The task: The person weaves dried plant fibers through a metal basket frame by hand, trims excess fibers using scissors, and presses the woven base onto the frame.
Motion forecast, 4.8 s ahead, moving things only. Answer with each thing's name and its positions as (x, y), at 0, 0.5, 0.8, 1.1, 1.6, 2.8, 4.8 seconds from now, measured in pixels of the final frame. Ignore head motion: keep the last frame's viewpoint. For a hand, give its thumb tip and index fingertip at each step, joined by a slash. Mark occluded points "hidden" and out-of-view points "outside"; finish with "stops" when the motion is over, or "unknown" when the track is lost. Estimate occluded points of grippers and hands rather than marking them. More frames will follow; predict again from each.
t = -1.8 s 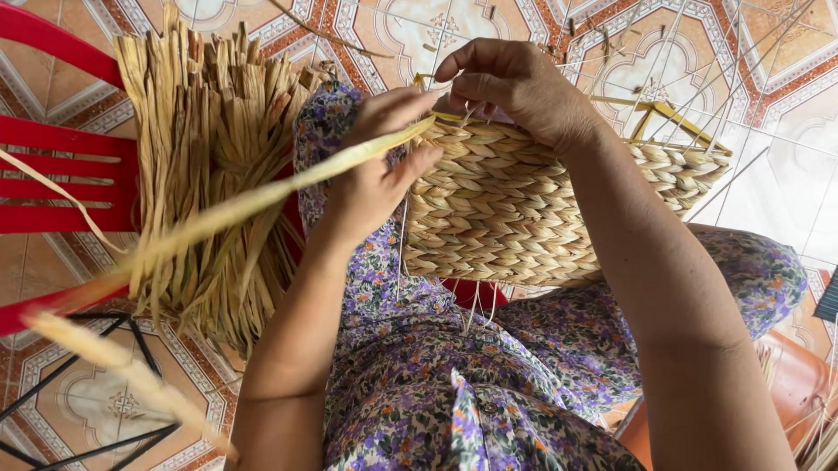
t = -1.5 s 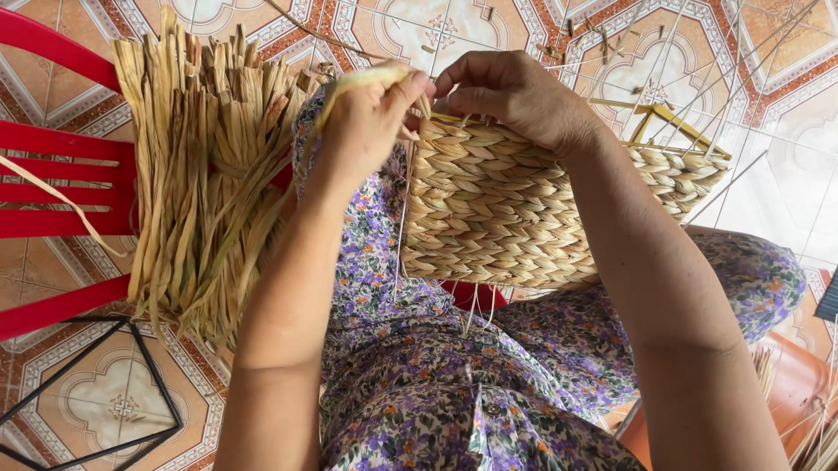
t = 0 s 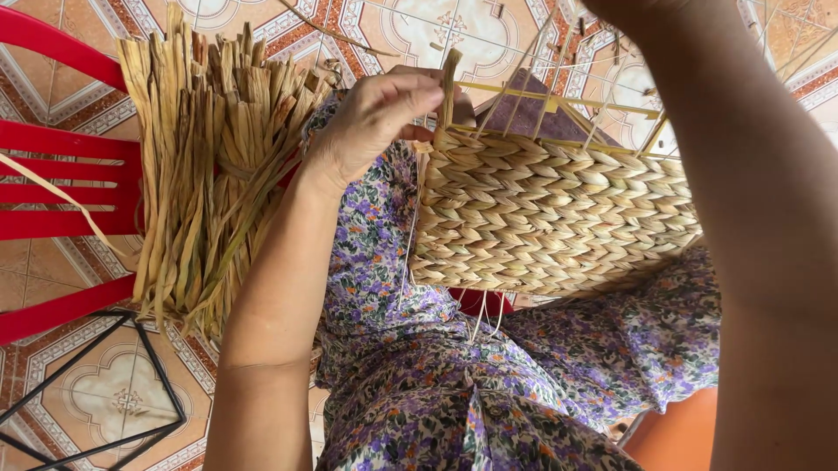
long dried fiber strand: (449, 79) (468, 61) (461, 59) (436, 57) (442, 64) (434, 66) (447, 40)
left hand: (434, 97)/(451, 100) (442, 120)/(449, 122) (459, 132)/(454, 130) (453, 117)/(455, 117) (454, 134)/(437, 123) (463, 135)/(442, 141) (448, 67)/(445, 89)

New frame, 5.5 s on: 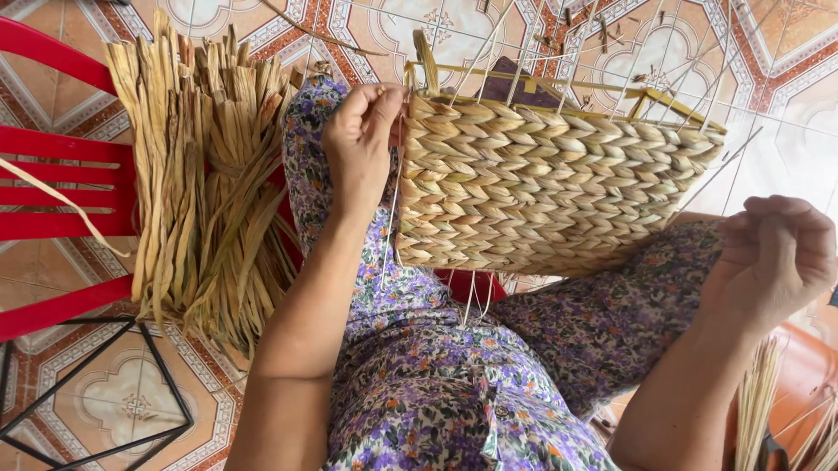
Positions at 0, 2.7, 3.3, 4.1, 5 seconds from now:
yellow metal basket frame with woven base: (543, 187) (568, 188) (541, 172) (547, 171) (572, 165)
black-handled scissors: (775, 457) hidden (483, 133) (465, 140) (664, 270)
long dried fiber strand: (426, 59) (436, 37) (422, 31) (421, 27) hidden
left hand: (394, 95)/(405, 100) (380, 88)/(370, 79) (408, 79)/(402, 75) (402, 65)/(399, 66) (353, 83)/(362, 86)

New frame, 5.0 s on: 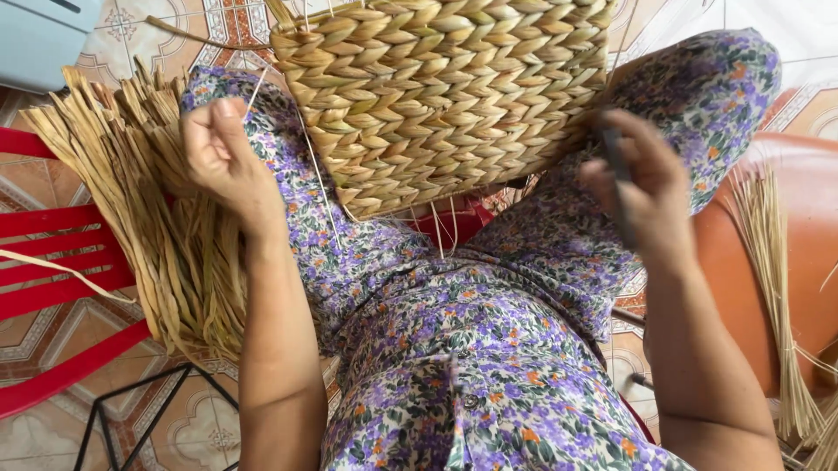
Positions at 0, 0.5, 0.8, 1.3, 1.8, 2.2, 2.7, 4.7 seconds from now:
yellow metal basket frame with woven base: (448, 98) (448, 98) (448, 98) (452, 79) (443, 78) (436, 59) outside hidden
black-handled scissors: (613, 157) (697, 118) (725, 107) (741, 106) (758, 124) (736, 120) (737, 113) outside
left hand: (224, 105)/(236, 103) (313, 135)/(306, 126) (308, 141)/(304, 131) (328, 136)/(305, 109) (319, 106)/(307, 90) (308, 95)/(308, 80) outside unknown
right hand: (585, 168)/(595, 124) (671, 149)/(673, 117) (690, 145)/(687, 114) (706, 140)/(684, 110) (716, 154)/(686, 131) (704, 149)/(685, 127) (701, 149)/(685, 132) (713, 50)/(693, 36)

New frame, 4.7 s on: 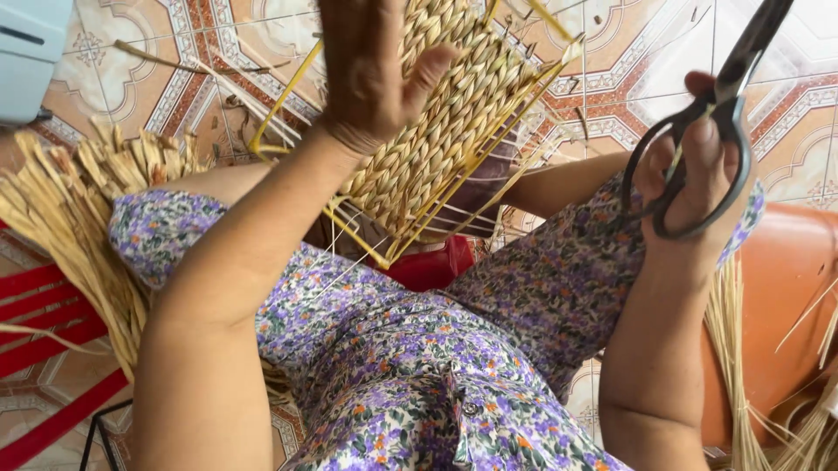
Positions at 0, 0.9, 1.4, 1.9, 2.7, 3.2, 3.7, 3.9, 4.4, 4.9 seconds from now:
yellow metal basket frame with woven base: hidden (427, 104) (408, 123) (420, 119) (430, 112) (426, 109) (393, 79) (335, 48) (421, 136) (465, 174)
black-handled scissors: (717, 102) outside (762, 314) (694, 316) stops
right hand: (705, 120)/(688, 92) outside/(832, 178) (756, 324)/(790, 313) (482, 246)/(468, 225) (356, 143)/(365, 87) (393, 124)/(417, 77) (453, 207)/(443, 181) (702, 216)/(695, 181) (642, 359)/(677, 294) (713, 331)/(711, 299)

